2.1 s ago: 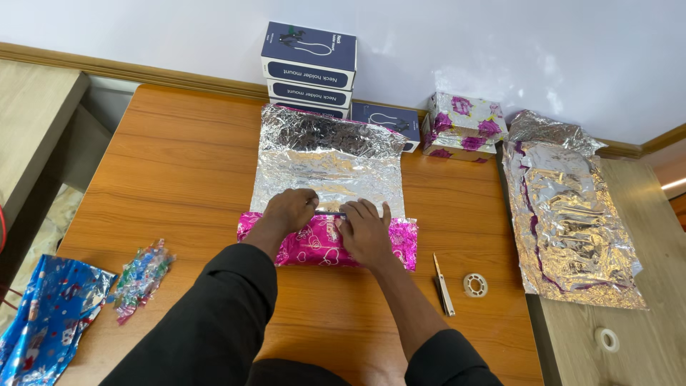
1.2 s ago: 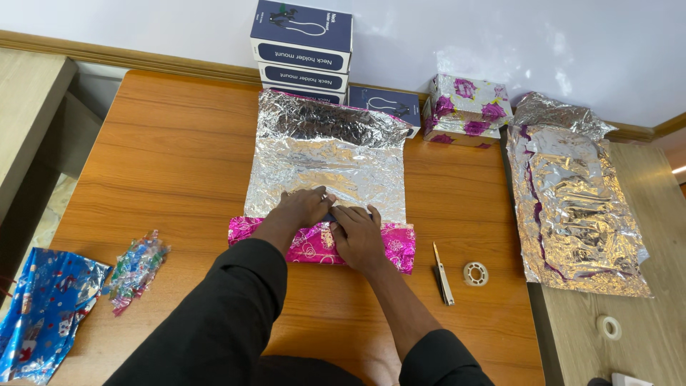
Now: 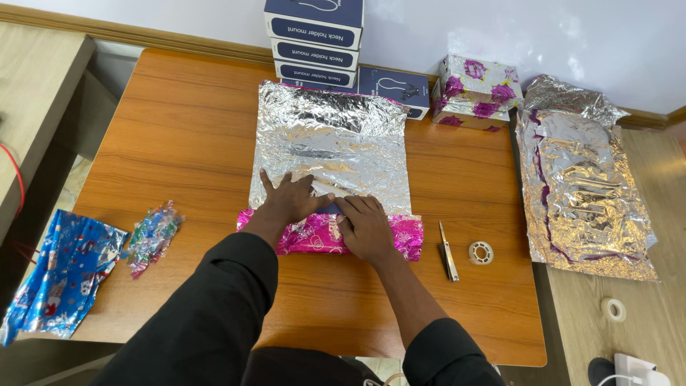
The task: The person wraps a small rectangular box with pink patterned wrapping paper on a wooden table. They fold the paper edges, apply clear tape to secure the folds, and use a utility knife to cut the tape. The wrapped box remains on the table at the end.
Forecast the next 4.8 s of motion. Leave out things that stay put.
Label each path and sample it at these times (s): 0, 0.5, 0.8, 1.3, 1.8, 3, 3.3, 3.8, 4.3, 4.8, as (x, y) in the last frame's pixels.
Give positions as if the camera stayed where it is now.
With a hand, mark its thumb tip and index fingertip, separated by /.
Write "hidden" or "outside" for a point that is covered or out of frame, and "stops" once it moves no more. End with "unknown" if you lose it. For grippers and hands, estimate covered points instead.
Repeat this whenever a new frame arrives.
pink patterned foil wrapping paper: (331, 172) (328, 176) (329, 178) (320, 183) stops
small navy blue box: (331, 211) (330, 223) (329, 226) (324, 226) stops
left hand: (333, 197)/(310, 182) (345, 200)/(323, 182) (338, 206)/(309, 183) (318, 232)/(315, 219) (319, 231)/(317, 211) (317, 232)/(310, 212) (300, 226)/(288, 205) (309, 242)/(288, 205) (307, 245)/(288, 204) (310, 242)/(284, 199)
right hand: (340, 217)/(338, 199) (334, 232)/(335, 210) (333, 236)/(336, 211) (329, 237)/(330, 211) (329, 238)/(330, 214) (334, 232)/(329, 217) stops

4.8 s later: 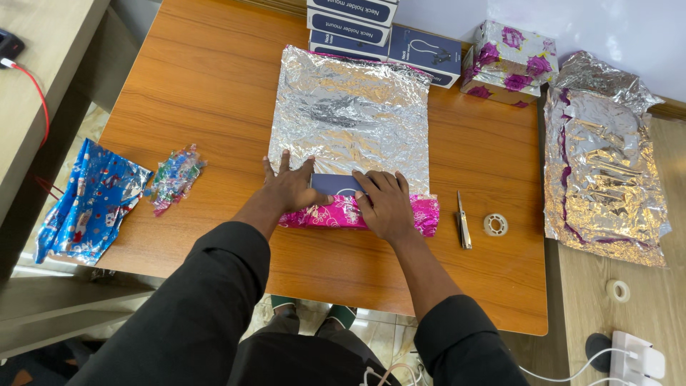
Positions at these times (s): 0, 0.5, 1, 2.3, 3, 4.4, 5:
small navy blue box: (344, 187) (348, 187) (351, 194) (361, 190) (364, 187) (355, 188) (355, 186)
clear tape roll: (495, 225) (495, 225) (495, 225) hidden (488, 230) (382, 177) (382, 166)
left hand: (333, 201)/(309, 157) (348, 188)/(346, 163) (354, 185)/(341, 156) (354, 204)/(347, 178) (356, 195)/(348, 163) (350, 197)/(350, 179) (348, 205)/(350, 175)
right hand: (359, 194)/(356, 174) (358, 196)/(356, 174) (360, 196)/(356, 176) (469, 225)/(479, 216) (473, 249)/(483, 236) (369, 188)/(373, 177) (368, 182)/(374, 168)

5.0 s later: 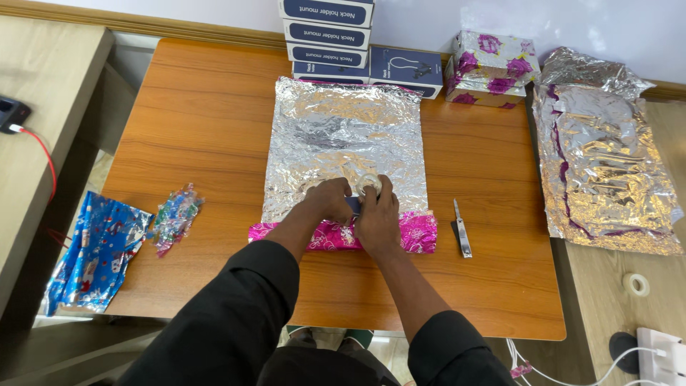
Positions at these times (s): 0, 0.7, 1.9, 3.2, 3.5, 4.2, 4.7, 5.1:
clear tape roll: (369, 186) (372, 186) (366, 192) (345, 225) stops
left hand: (346, 224)/(345, 195) (350, 227)/(344, 189) (342, 227)/(342, 200) (342, 227)/(342, 203) (344, 229)/(347, 198) (347, 227)/(357, 196) (347, 227)/(355, 201) (344, 225)/(358, 188)
right hand: (362, 200)/(366, 186) (362, 202)/(368, 189) (367, 200)/(367, 187) (358, 229)/(345, 198) (354, 230)/(345, 204) (356, 227)/(342, 206) (356, 232)/(351, 210) (358, 228)/(354, 212)

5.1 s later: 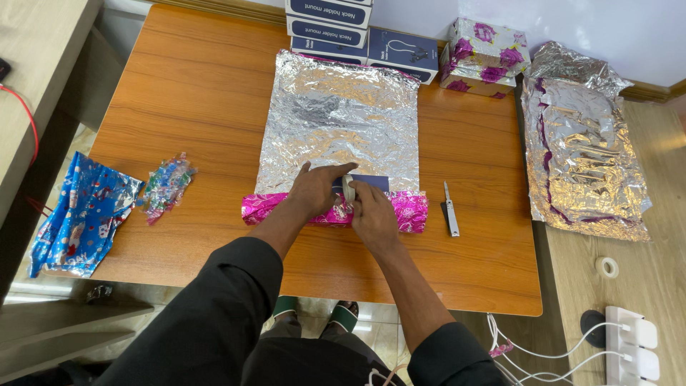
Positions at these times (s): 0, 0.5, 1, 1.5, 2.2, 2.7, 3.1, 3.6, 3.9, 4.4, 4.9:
right hand: (354, 201)/(352, 184) (353, 199)/(350, 184) (352, 200)/(351, 178) (353, 202)/(352, 182) (352, 206)/(350, 189) (357, 208)/(350, 195) (359, 193)/(353, 177) (351, 192)/(344, 184) (351, 188)/(346, 180) (346, 180)/(347, 171) (349, 189)/(349, 184)

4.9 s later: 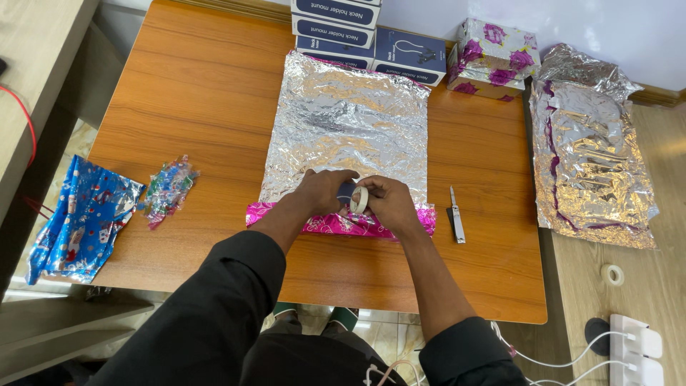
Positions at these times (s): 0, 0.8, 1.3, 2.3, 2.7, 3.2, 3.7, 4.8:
clear tape roll: (359, 199) (354, 214) (353, 215) (355, 206) (355, 199) (356, 190) (356, 191) (356, 195)
left hand: (342, 215)/(355, 176) (342, 217)/(354, 178) (344, 218)/(355, 183) (345, 217)/(353, 191) (343, 216)/(353, 184) (345, 217)/(350, 181) (343, 218)/(350, 183) (359, 225)/(350, 188)
right hand: (354, 196)/(354, 190) (359, 208)/(353, 199) (359, 210)/(353, 204) (351, 202)/(353, 196) (357, 193)/(354, 185) (357, 182)/(355, 176) (360, 189)/(353, 177) (359, 192)/(355, 182)

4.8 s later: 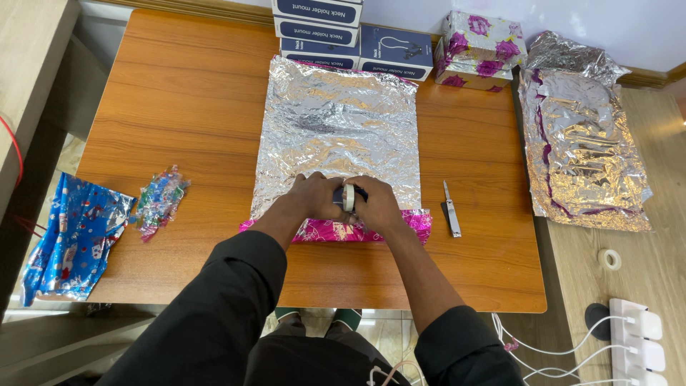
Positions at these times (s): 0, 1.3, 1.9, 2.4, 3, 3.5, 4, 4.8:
utility knife: (451, 211) (451, 211) (451, 211) (451, 211) (451, 211) (451, 209) (447, 187) (378, 204)
left hand: (353, 227)/(343, 190) (352, 216)/(341, 192) (353, 216)/(344, 188) (351, 215)/(347, 190) (350, 216)/(347, 188) (354, 214)/(346, 186) (353, 216)/(355, 176) (342, 210)/(346, 176)
right hand: (351, 194)/(347, 183) (350, 194)/(347, 183) (351, 194)/(350, 187) (349, 194)/(349, 183) (355, 194)/(350, 183) (444, 214)/(450, 204) (438, 195)/(451, 176) (372, 207)/(374, 199)

